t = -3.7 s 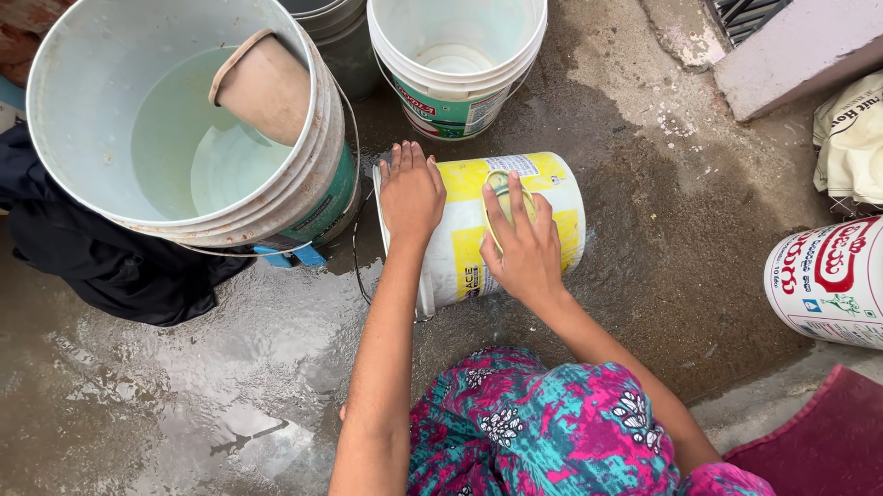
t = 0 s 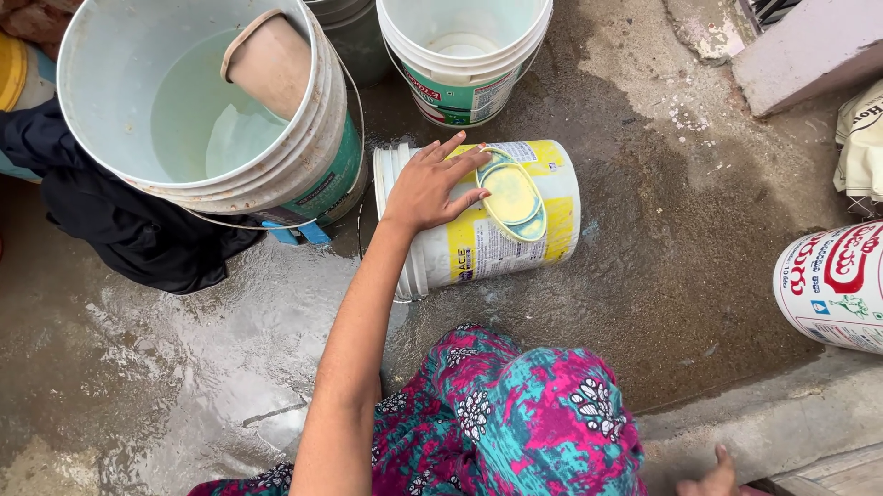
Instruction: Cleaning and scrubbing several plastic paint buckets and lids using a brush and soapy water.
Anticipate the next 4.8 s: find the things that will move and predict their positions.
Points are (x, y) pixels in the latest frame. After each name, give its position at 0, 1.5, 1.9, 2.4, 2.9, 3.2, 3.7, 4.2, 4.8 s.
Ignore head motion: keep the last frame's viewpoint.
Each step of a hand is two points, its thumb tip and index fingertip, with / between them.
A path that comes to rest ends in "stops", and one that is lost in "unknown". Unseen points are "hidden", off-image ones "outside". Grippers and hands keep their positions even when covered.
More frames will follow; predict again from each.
white bucket with yellow label: (477, 216) (485, 212) (482, 215) (484, 216) (489, 217) (485, 211) (489, 209) (485, 195) (486, 194)
yellow oval scrub brush: (510, 194) (489, 205) (495, 164) (498, 158) (523, 144) (530, 204) (478, 213) (469, 167) (474, 186)
left hand: (488, 192)/(488, 154) (467, 169)/(470, 154) (464, 169)/(464, 157) (456, 162)/(456, 148) (447, 159)/(444, 148) (443, 152)/(442, 146) (442, 149)/(442, 144) (434, 119)/(433, 125) (431, 113)/(428, 123)
right hand: (709, 426)/(747, 459) (478, 231)/(499, 171) (482, 193)/(497, 152) (482, 190)/(495, 151) (508, 174)/(523, 135) (507, 228)/(514, 185) (470, 228)/(472, 184) (461, 193)/(467, 146) (469, 203)/(472, 157)

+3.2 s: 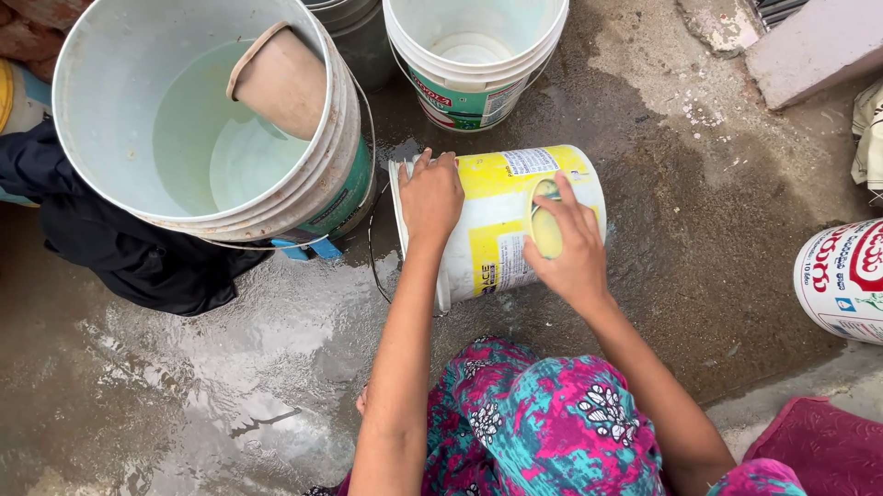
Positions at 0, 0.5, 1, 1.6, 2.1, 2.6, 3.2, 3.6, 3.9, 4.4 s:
white bucket with yellow label: (497, 223) (501, 221) (496, 207) (497, 205) (496, 207) (495, 218) (495, 227) (489, 212) (493, 191) (489, 165)
yellow oval scrub brush: (548, 220) (494, 232) (484, 184) (491, 205) (502, 144) (562, 160) (531, 175) (555, 148) (589, 161) (525, 189)
left hand: (453, 164)/(450, 157) (451, 161)/(450, 154) (442, 129)/(440, 135) (438, 123)/(435, 132) (443, 137)/(440, 140) (447, 162)/(446, 156) (497, 202)/(488, 170) (531, 217)/(527, 179) (519, 201)/(507, 165) (504, 132)/(501, 102)
right hand: (523, 244)/(530, 200) (486, 246)/(488, 201) (476, 209)/(482, 162) (485, 220)/(488, 173) (487, 181)/(494, 137) (540, 187)/(553, 146) (522, 204)/(530, 162) (535, 177)/(550, 134) (557, 185)/(576, 140) (518, 201)/(530, 158)

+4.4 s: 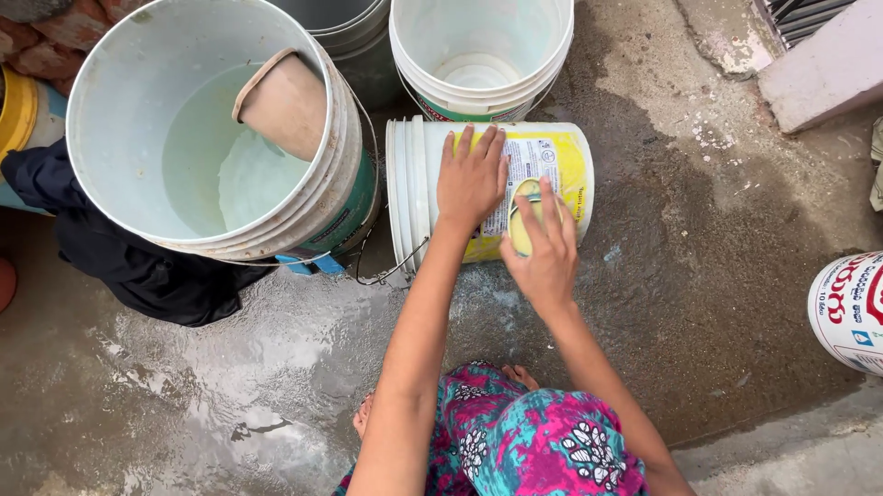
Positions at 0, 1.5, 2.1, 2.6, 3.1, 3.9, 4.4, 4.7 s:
white bucket with yellow label: (490, 192) (468, 232) (466, 237) (468, 231) (476, 228) (474, 221) (487, 202) (486, 200)
yellow oval scrub brush: (526, 218) (457, 209) (421, 196) (432, 145) (396, 175) (467, 256) (514, 217) (506, 116)
left hand: (505, 159)/(502, 129) (396, 231)/(381, 208) (387, 235)/(382, 208) (389, 235)/(385, 209) (398, 230)/(391, 204) (395, 225)/(390, 199) (405, 173)/(406, 153) (404, 172)/(405, 153)
right hand: (518, 229)/(531, 187) (452, 239)/(431, 190) (421, 229)/(397, 192) (421, 202)/(397, 164) (401, 216)/(371, 178) (459, 288)/(424, 249) (500, 235)/(489, 187) (480, 172)/(468, 127)

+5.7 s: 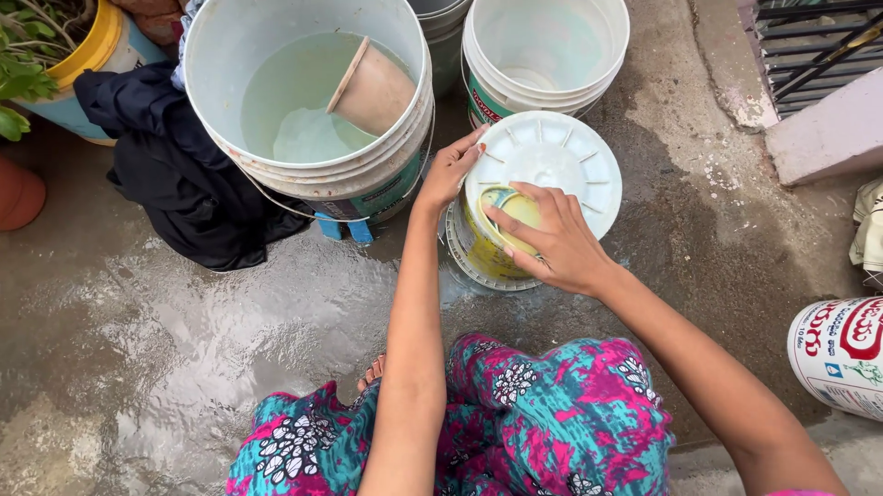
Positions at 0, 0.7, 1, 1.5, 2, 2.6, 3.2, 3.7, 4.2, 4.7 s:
white bucket with yellow label: (535, 197) (530, 199) (530, 203) (532, 203) (525, 198) (523, 207) (522, 216) (517, 227) stops
yellow oval scrub brush: (515, 220) (535, 231) (515, 221) (533, 223) (523, 223) (563, 227) (592, 226) (585, 249) (498, 147) (495, 157)
left hand: (480, 149)/(488, 129) (476, 146)/(483, 130) (475, 146)/(485, 134) (479, 143)/(486, 130) (472, 139)/(482, 129) (475, 144)/(483, 136) (481, 148)/(485, 140) (486, 154)/(480, 148) (448, 193)/(448, 179) (442, 197)/(446, 180)
right hand: (514, 253)/(489, 210) (528, 254)/(500, 214) (514, 250)/(489, 209) (538, 247)/(510, 213) (535, 252)/(501, 225) (574, 255)/(536, 232) (596, 258)/(559, 235) (590, 276)/(553, 259) (493, 188)/(473, 151) (493, 196)/(468, 163)

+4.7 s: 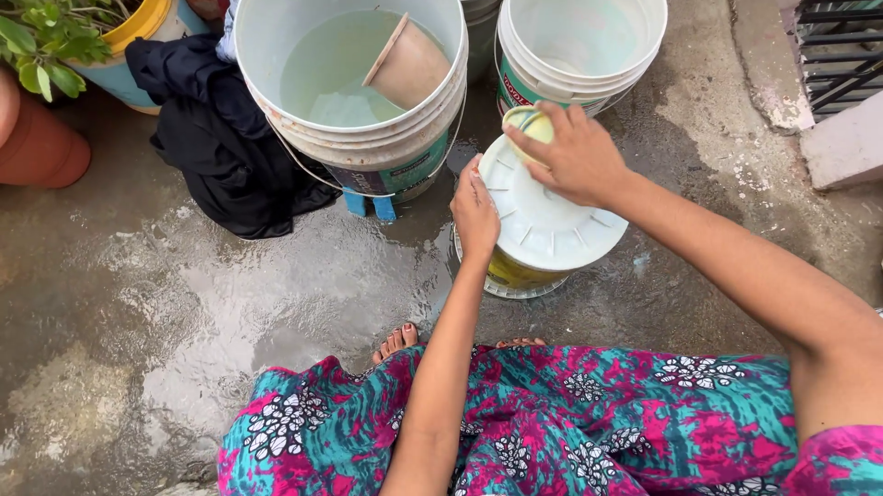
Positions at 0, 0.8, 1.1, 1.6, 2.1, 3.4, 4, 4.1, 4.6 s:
white bucket with yellow label: (546, 209) (552, 209) (553, 210) (551, 208) (549, 207) (550, 204) (549, 206) (546, 207) (561, 196)
yellow oval scrub brush: (530, 134) (545, 136) (535, 137) (521, 151) (511, 147) (515, 156) (542, 181) (510, 177) (624, 132)
left hand: (472, 172)/(477, 156) (476, 168)/(482, 152) (476, 169)/(483, 152) (474, 169)/(481, 152) (477, 168)/(482, 150) (476, 169)/(480, 155) (469, 169)/(481, 156) (467, 171)/(481, 162) (567, 186)/(557, 155)
right hand: (524, 173)/(502, 138) (535, 172)/(512, 136) (531, 174)/(506, 144) (527, 187)/(496, 164) (521, 182)/(494, 162) (523, 199)/(492, 166) (550, 222)/(514, 195) (514, 211)/(484, 181) (606, 174)/(592, 130)

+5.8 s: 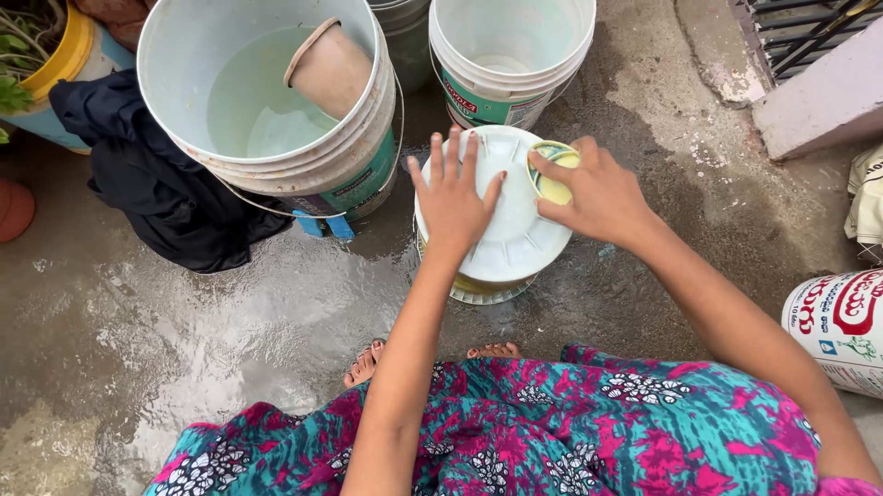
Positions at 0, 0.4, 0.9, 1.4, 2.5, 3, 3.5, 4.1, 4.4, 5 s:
white bucket with yellow label: (493, 212) (493, 218) (501, 212) (498, 206) (505, 200) (509, 195) (510, 192) stops
yellow oval scrub brush: (556, 174) (532, 136) (512, 115) (535, 147) (583, 184) (564, 141) (541, 83) (543, 97) (560, 163) (533, 175)
left hand: (506, 182)/(482, 139) (521, 198)/(500, 148) (539, 200)/(495, 144) (544, 203)/(474, 137) (546, 198)/(479, 135) (511, 179)/(485, 135) (513, 178)/(486, 133) (508, 166)/(491, 130) (485, 157)/(480, 119) (476, 157)/(480, 118)
right hand: (544, 207)/(532, 158) (518, 163)/(511, 115) (502, 148)/(491, 99) (526, 178)/(503, 137) (563, 212)/(552, 163) (540, 171)/(544, 124) (516, 112)/(529, 65) (515, 127)/(521, 78) (540, 201)/(530, 156) (522, 206)/(514, 161)

